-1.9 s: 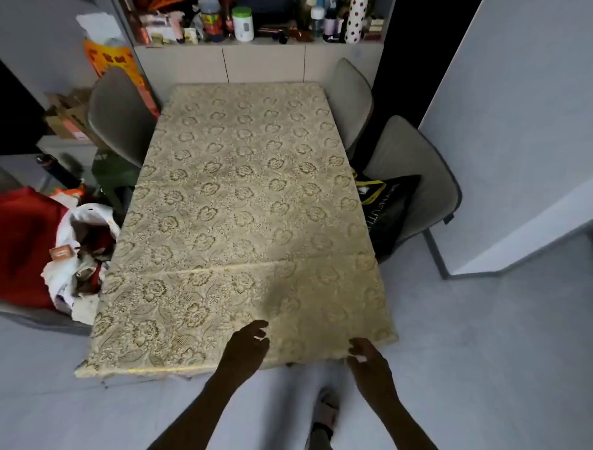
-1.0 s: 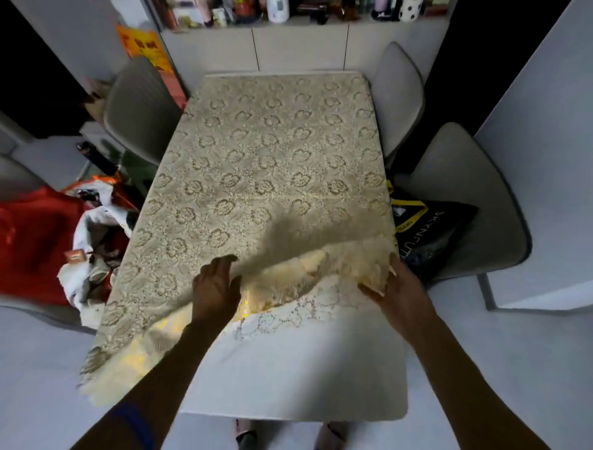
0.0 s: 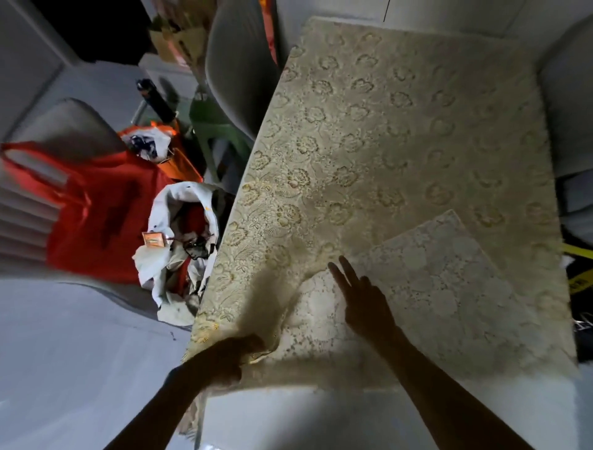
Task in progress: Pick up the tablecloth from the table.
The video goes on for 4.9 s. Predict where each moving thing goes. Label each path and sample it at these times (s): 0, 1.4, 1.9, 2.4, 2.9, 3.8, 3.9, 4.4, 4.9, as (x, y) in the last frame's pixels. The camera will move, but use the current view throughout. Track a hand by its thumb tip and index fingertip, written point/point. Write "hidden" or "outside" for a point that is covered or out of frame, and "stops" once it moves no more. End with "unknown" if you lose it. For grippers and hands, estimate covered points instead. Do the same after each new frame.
beige floral lace tablecloth: (385, 218) (384, 276) (380, 305) (380, 282) (376, 250) (407, 312) (428, 356) outside outside
left hand: (232, 363)/(262, 338) (282, 403)/(289, 382) (348, 332)/(347, 320) (376, 304)/(368, 291) (349, 218)/(349, 195) outside/(309, 427) outside outside outside
right hand: (359, 302)/(333, 261) (424, 442)/(419, 444) (458, 402)/(461, 369) (441, 387)/(456, 358) (466, 367)/(482, 344) outside outside outside unknown

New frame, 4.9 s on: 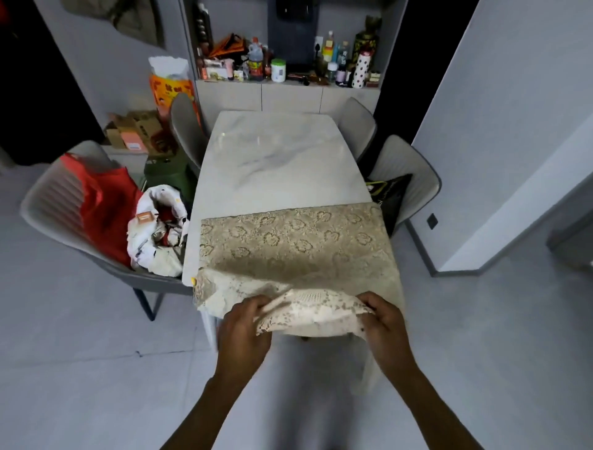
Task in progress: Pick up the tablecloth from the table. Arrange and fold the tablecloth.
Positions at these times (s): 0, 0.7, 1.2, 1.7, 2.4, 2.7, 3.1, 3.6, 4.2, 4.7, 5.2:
beige floral lace tablecloth: (301, 274) outside outside (533, 449) outside outside outside outside outside outside outside
left hand: (268, 334)/(270, 304) (464, 391)/(446, 375) (485, 427)/(481, 384) (505, 378)/(507, 371) (554, 411)/(557, 411) (536, 403)/(529, 413) (563, 418)/(540, 419) (538, 415)/(516, 423) (531, 418)/(512, 418) (482, 435)/(473, 425) (483, 413)/(480, 401)
right hand: (357, 314)/(347, 312) (462, 395)/(467, 405) (532, 398)/(528, 394) (558, 370)/(556, 371) (581, 364)/(574, 386) outside/(575, 381) (579, 429)/(563, 409) (554, 425)/(535, 401) (526, 420)/(525, 410) (570, 418)/outside outside

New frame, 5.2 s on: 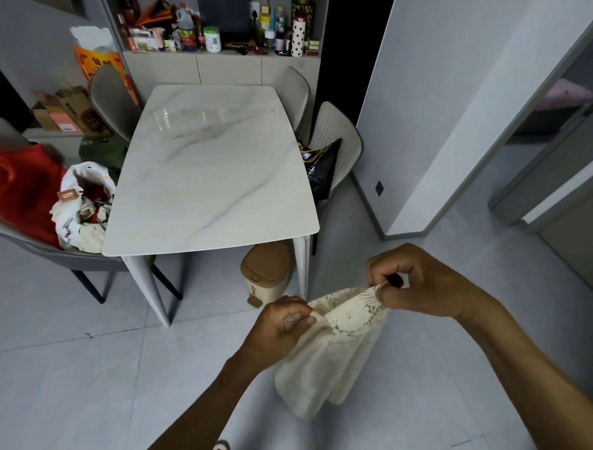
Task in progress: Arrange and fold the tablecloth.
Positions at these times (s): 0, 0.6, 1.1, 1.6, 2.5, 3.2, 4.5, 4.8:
beige floral lace tablecloth: (329, 348) (337, 320) (297, 284) (273, 325) (279, 328) (310, 340) (308, 349) (281, 342)
left hand: (313, 317)/(317, 309) (306, 274)/(307, 290) (271, 256)/(267, 239) (313, 362)/(273, 328) (327, 285)/(322, 274) (277, 316)/(270, 295) (330, 282)/(324, 288) (300, 281)/(293, 292)
right hand: (375, 294)/(389, 297) (384, 256)/(384, 241) (309, 286)/(301, 296) (322, 243)/(299, 244) (322, 295)/(324, 289) (354, 301)/(328, 285) (339, 324)/(333, 284) (307, 307)/(295, 290)

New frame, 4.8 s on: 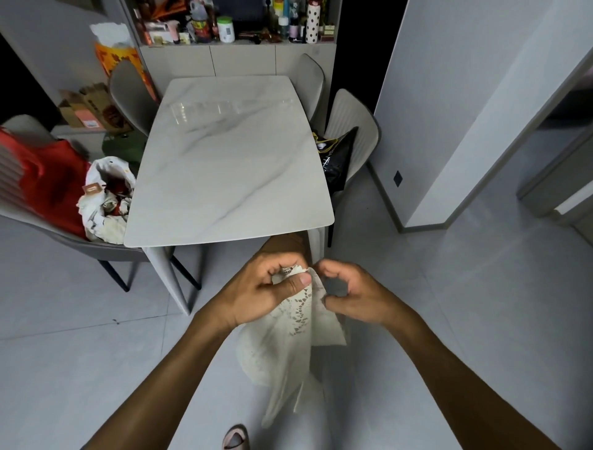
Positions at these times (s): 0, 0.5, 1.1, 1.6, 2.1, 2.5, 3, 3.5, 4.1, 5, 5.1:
beige floral lace tablecloth: (292, 334) (263, 326) (281, 319) (320, 343) (366, 390) (356, 398) (373, 362) (359, 357) (302, 351) (290, 358) (288, 356)
left hand: (310, 274)/(304, 285) (272, 240)/(262, 253) (192, 315)/(189, 304) (256, 343)/(252, 342) (342, 365)/(344, 337) (348, 358)/(348, 354) (337, 350)/(340, 333) (323, 319)/(334, 319) (284, 361)/(266, 364) (317, 316)/(315, 319) (315, 309)/(315, 312)
right hand: (319, 300)/(307, 282) (293, 303)/(293, 303) (354, 265)/(365, 276) (358, 294)/(355, 308) (380, 324)/(395, 341) (400, 344)/(432, 353) (420, 330)/(452, 330) (420, 321)/(400, 272) (330, 313)/(341, 312) (272, 375)/(304, 327) (272, 363)/(303, 317)

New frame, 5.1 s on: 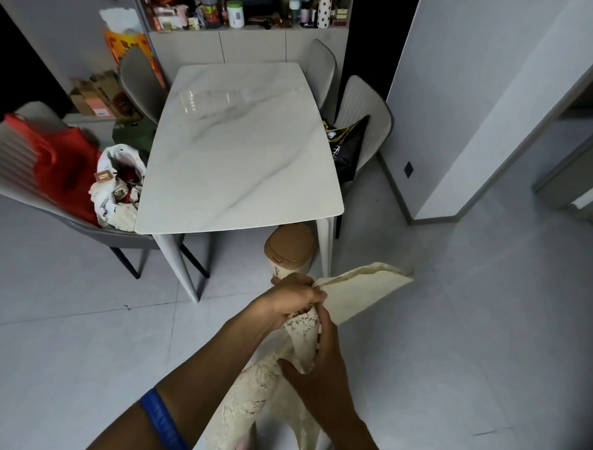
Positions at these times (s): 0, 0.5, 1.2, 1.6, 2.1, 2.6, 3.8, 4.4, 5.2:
beige floral lace tablecloth: (298, 341) (278, 345) (296, 313) (309, 296) (323, 303) (323, 358) (274, 287) (235, 230) (232, 274)
left hand: (325, 296)/(325, 299) (293, 324)/(287, 312) (279, 288)/(278, 278) (278, 237)/(275, 232) (282, 249)/(283, 254) (318, 286)/(318, 301) (246, 189)/(237, 213) (200, 79)/(197, 115) (155, 149)/(162, 151)
right hand: (283, 347)/(314, 303) (308, 308)/(303, 293) (351, 290)/(344, 296) (376, 288)/(370, 297) (371, 287)/(366, 291) (326, 286)/(324, 281) (302, 340)/(309, 319) (283, 328)/(297, 300) (298, 271)/(308, 276)

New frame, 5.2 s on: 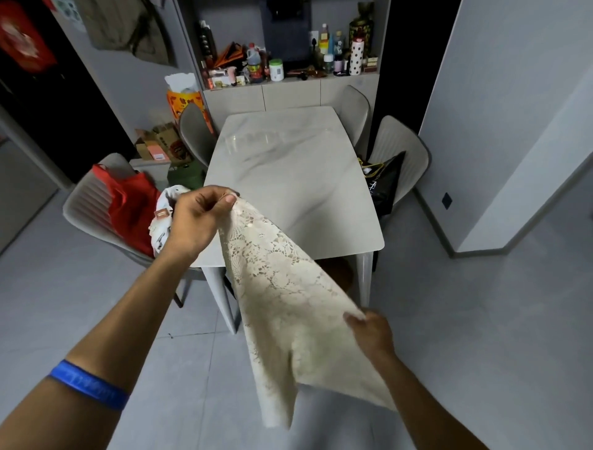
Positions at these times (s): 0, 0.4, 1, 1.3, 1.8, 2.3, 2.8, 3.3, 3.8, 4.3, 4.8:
beige floral lace tablecloth: (287, 311) (332, 326) (350, 313) (348, 328) (364, 332) (377, 342) (356, 329) (314, 343) (300, 333) (313, 343) (304, 365)
left hand: (228, 200)/(233, 201) (228, 263)/(229, 260) (244, 333)/(262, 330) (284, 332)/(295, 334) (391, 371)/(361, 340) (386, 320)/(374, 326) (342, 302)/(347, 309) (308, 290)/(310, 300) (296, 292)/(300, 305) (309, 296)/(314, 324) (302, 302)/(305, 324)
right hand: (346, 309)/(356, 313) (400, 296)/(404, 301) (409, 265)/(412, 275) (405, 273)/(401, 276) (399, 284)/(390, 275) (376, 282)/(367, 280) (366, 302)/(364, 294) (358, 330)/(366, 333) (352, 331)/(355, 323) (377, 313)/(379, 312) (366, 337)/(358, 332)

